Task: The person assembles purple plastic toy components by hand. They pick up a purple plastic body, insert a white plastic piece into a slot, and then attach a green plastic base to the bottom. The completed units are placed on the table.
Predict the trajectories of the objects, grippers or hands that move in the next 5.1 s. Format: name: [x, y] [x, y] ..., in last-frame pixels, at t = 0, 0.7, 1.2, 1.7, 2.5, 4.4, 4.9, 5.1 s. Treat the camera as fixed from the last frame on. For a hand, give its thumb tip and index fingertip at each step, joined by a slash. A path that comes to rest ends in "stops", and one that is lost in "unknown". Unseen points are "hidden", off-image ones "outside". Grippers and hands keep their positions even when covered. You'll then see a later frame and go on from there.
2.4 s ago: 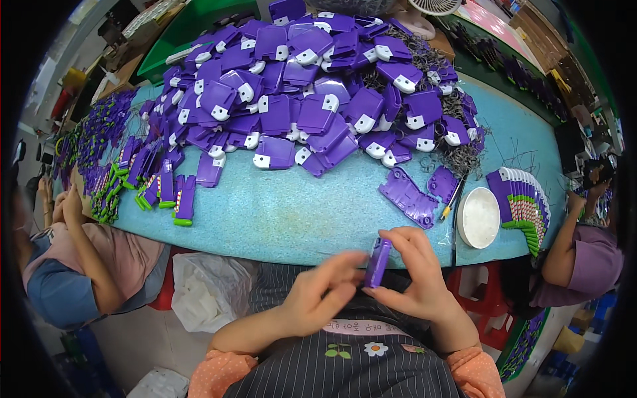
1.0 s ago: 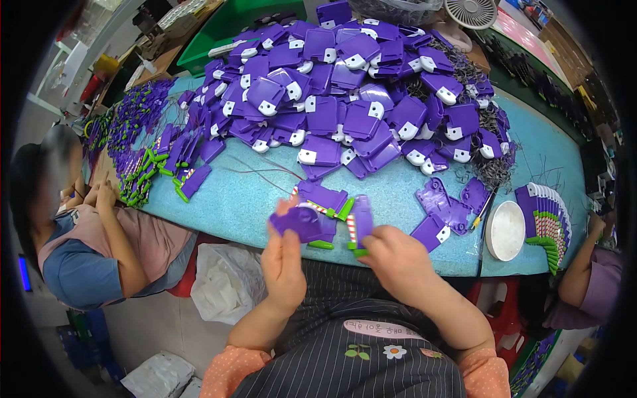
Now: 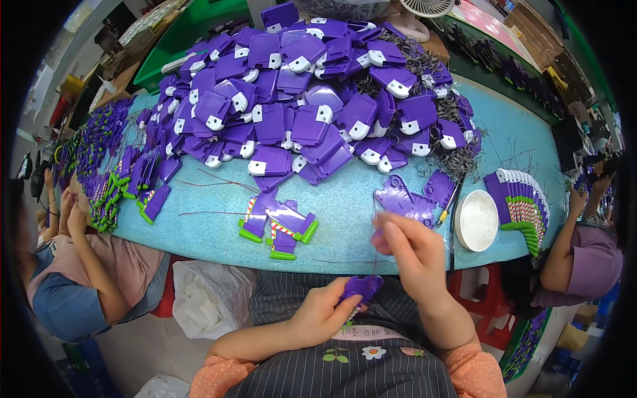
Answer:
purple plastic shell half: [360, 289] [346, 273] [353, 294] [345, 274] [347, 265] [385, 233] stops
striped purple insert with green base: [353, 308] [353, 305] [351, 303] [348, 300] [359, 299] [381, 284] [388, 259] [380, 277]
small metal torsion spring: hidden hidden hidden hidden hidden [412, 246] [412, 260] [412, 266]
left hand: [358, 300]/[363, 288] [346, 287]/[355, 264] [357, 301]/[361, 278] [348, 288]/[351, 265] [349, 283]/[356, 259] [383, 245]/[395, 235] [383, 252]/[384, 230] [387, 249]/[394, 225]
right hand: [390, 231]/[380, 220] [379, 277]/[382, 264] [377, 275]/[382, 265] [368, 282]/[376, 255] [416, 216]/[415, 209] [422, 257]/[423, 248] [415, 273]/[421, 249] [417, 277]/[411, 240]

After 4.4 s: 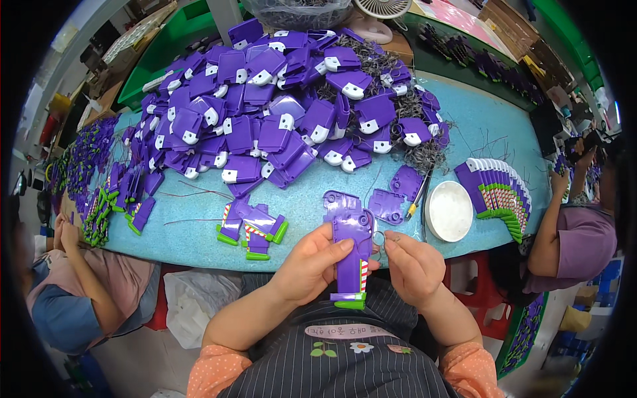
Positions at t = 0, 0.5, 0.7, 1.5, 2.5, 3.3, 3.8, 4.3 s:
purple plastic shell half: [351, 229] [351, 232] [350, 227] [340, 229] [340, 242] [363, 285] [326, 298] [329, 306]
purple cover with white tip: [364, 232] [364, 232] [364, 232] [364, 232] [364, 232] [364, 232] [364, 232] [351, 306]
striped purple insert with green base: [351, 279] [355, 254] [346, 270] [348, 254] [350, 281] [353, 313] [330, 328] [331, 341]
small metal torsion spring: [379, 240] [380, 253] [380, 259] hidden [451, 226] [378, 284] [336, 290] hidden
left hand: [348, 240]/[363, 230] [349, 247]/[349, 226] [350, 242]/[358, 220] [342, 243]/[342, 223] [343, 253]/[349, 236] [354, 303]/[367, 281] [322, 315]/[334, 291] [333, 329]/[339, 297]
right hand: [391, 250]/[390, 241] [385, 266]/[387, 242] [387, 270]/[377, 234] [393, 242]/[393, 228] [460, 230]/[463, 229] [389, 283]/[393, 276] [368, 255]/[376, 230] [358, 304]/[350, 287]

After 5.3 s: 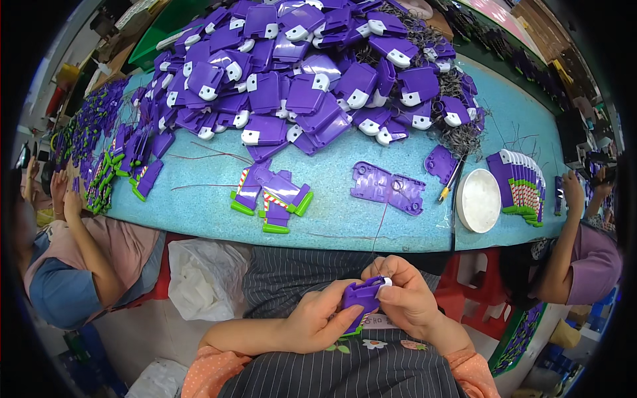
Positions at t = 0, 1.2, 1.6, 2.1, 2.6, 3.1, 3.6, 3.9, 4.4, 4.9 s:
purple plastic shell half: [359, 297] [347, 258] [350, 263] [356, 278] [367, 283] [374, 279] [384, 284] [393, 278] [496, 168] [502, 166]
purple cover with white tip: [368, 295] [352, 254] [355, 260] [360, 273] [371, 279] [378, 273] [387, 280] [397, 273] [496, 165] [503, 164]
striped purple insert with green base: [353, 323] [372, 283] [371, 283] [375, 292] [379, 288] [371, 260] [385, 284] [393, 298] [460, 248] [511, 194]
purple plastic shell half: hidden hidden hidden hidden hidden hidden hidden hidden [295, 96] [394, 270]
purple cover with white tip: hidden hidden hidden hidden hidden hidden hidden hidden [304, 83] [398, 259]
left hand: [357, 309]/[362, 287] [344, 258]/[348, 246] [349, 262]/[352, 252] [358, 278]/[357, 268] [360, 279]/[359, 264] [366, 279]/[371, 266] [371, 288]/[375, 272] [391, 295]/[388, 260] [301, 98]/[285, 86] [373, 259]/[394, 248]
right hand: [380, 291]/[384, 278] [381, 289]/[382, 285] [380, 283]/[382, 278] [374, 286]/[374, 280] [377, 288]/[381, 270] [374, 280]/[381, 245] [383, 282]/[387, 260] [406, 284]/[411, 268] [502, 172]/[511, 167] [396, 279]/[420, 218]

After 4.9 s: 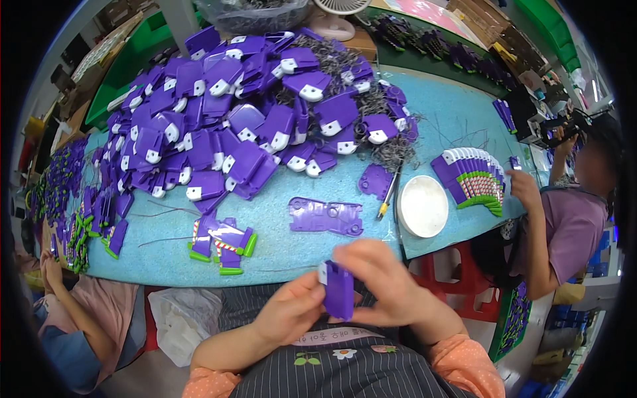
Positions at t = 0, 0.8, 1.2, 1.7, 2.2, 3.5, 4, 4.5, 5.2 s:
striped purple insert with green base: [232, 237] [232, 237] [297, 277] [297, 295] [298, 312] [309, 312] [296, 308] [318, 315] [321, 315]
purple plastic shell half: [341, 292] [210, 259] [255, 255] [311, 298] [290, 283] [295, 280] [283, 279] [308, 281] [321, 281]
purple cover with white tip: [331, 284] [299, 239] stops
small metal torsion spring: hidden hidden hidden hidden hidden hidden hidden [428, 220] [341, 278]
left hand: [319, 285]/[340, 271] [206, 263]/[217, 251] [241, 263]/[256, 243] [304, 306]/[306, 294] [290, 300]/[297, 277] [298, 296]/[296, 274] [286, 293]/[289, 268] [308, 298]/[314, 272] [319, 300]/[328, 272]
right hand: [347, 299]/[351, 242] [274, 259]/[249, 234] [316, 301]/[308, 277] [326, 223]/[315, 210] [319, 280]/[315, 270] [309, 289]/[304, 277] [348, 210]/[353, 203] [438, 226]/[439, 227] [353, 282]/[349, 279]

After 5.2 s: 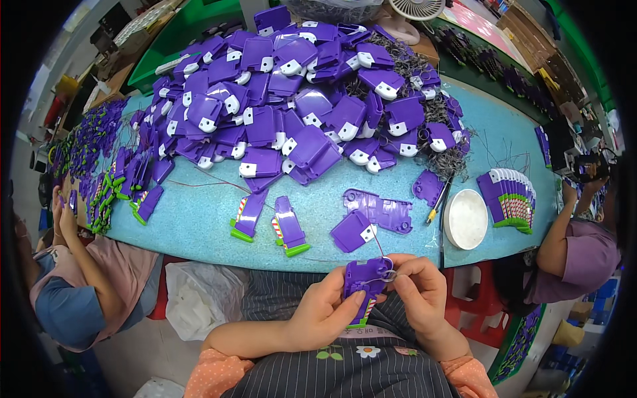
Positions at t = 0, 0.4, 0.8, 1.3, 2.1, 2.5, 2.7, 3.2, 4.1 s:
striped purple insert with green base: [361, 310] [358, 322] [336, 331] [347, 341] [347, 336] [370, 307] [368, 302] [370, 295] hidden
purple plastic shell half: [366, 277] [372, 296] [327, 297] [344, 308] [347, 314] [350, 297] [339, 288] [349, 290] hidden
purple cover with white tip: [353, 232] [353, 232] [353, 232] [358, 305] [355, 312] [356, 293] [343, 284] [353, 285] hidden
small metal torsion spring: [387, 276] [387, 292] [337, 288] hidden hidden hidden hidden hidden hidden
left hand: [362, 295]/[374, 268] [364, 311]/[376, 291] [329, 318]/[341, 294] [351, 329]/[358, 299] [348, 323]/[350, 309] [350, 301]/[353, 284] [340, 288]/[341, 278] [354, 303]/[350, 283] [323, 171]/[316, 157]
right hand: [398, 281]/[395, 278] [401, 293]/[407, 286] [364, 244]/[378, 227] [368, 304]/[360, 287] [364, 314]/[373, 304] [368, 310]/[375, 293] [362, 312]/[365, 302] [360, 304]/[363, 292] unknown

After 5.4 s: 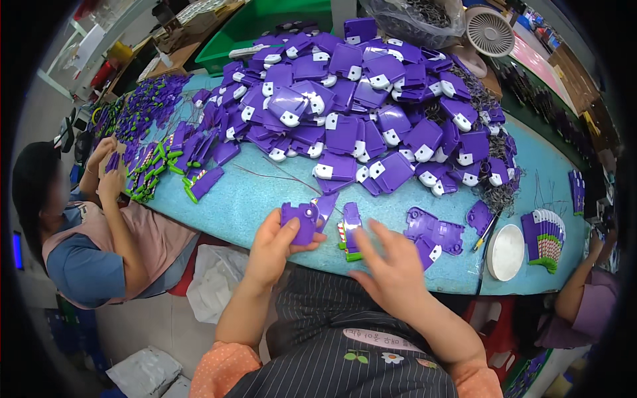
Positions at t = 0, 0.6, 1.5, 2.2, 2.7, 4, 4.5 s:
striped purple insert with green base: [351, 231] [389, 296] [388, 317] [384, 329] [394, 311] [388, 303] [377, 296]
purple plastic shell half: [300, 222] [388, 256] [391, 286] [398, 296] [396, 281] [379, 273] [368, 265]
left hand: [296, 219]/[305, 214] [383, 259]/[395, 250] [386, 300]/[399, 280] [394, 310]/[404, 289] [393, 297]/[397, 275] [380, 285]/[386, 264] [369, 278]/[374, 257]
right hand: [359, 275]/[363, 235] [402, 320]/[398, 301] [417, 288]/[423, 273] [455, 233]/[455, 232] [410, 293]/[404, 280] [478, 247]/[481, 237] [459, 225]/[470, 219]

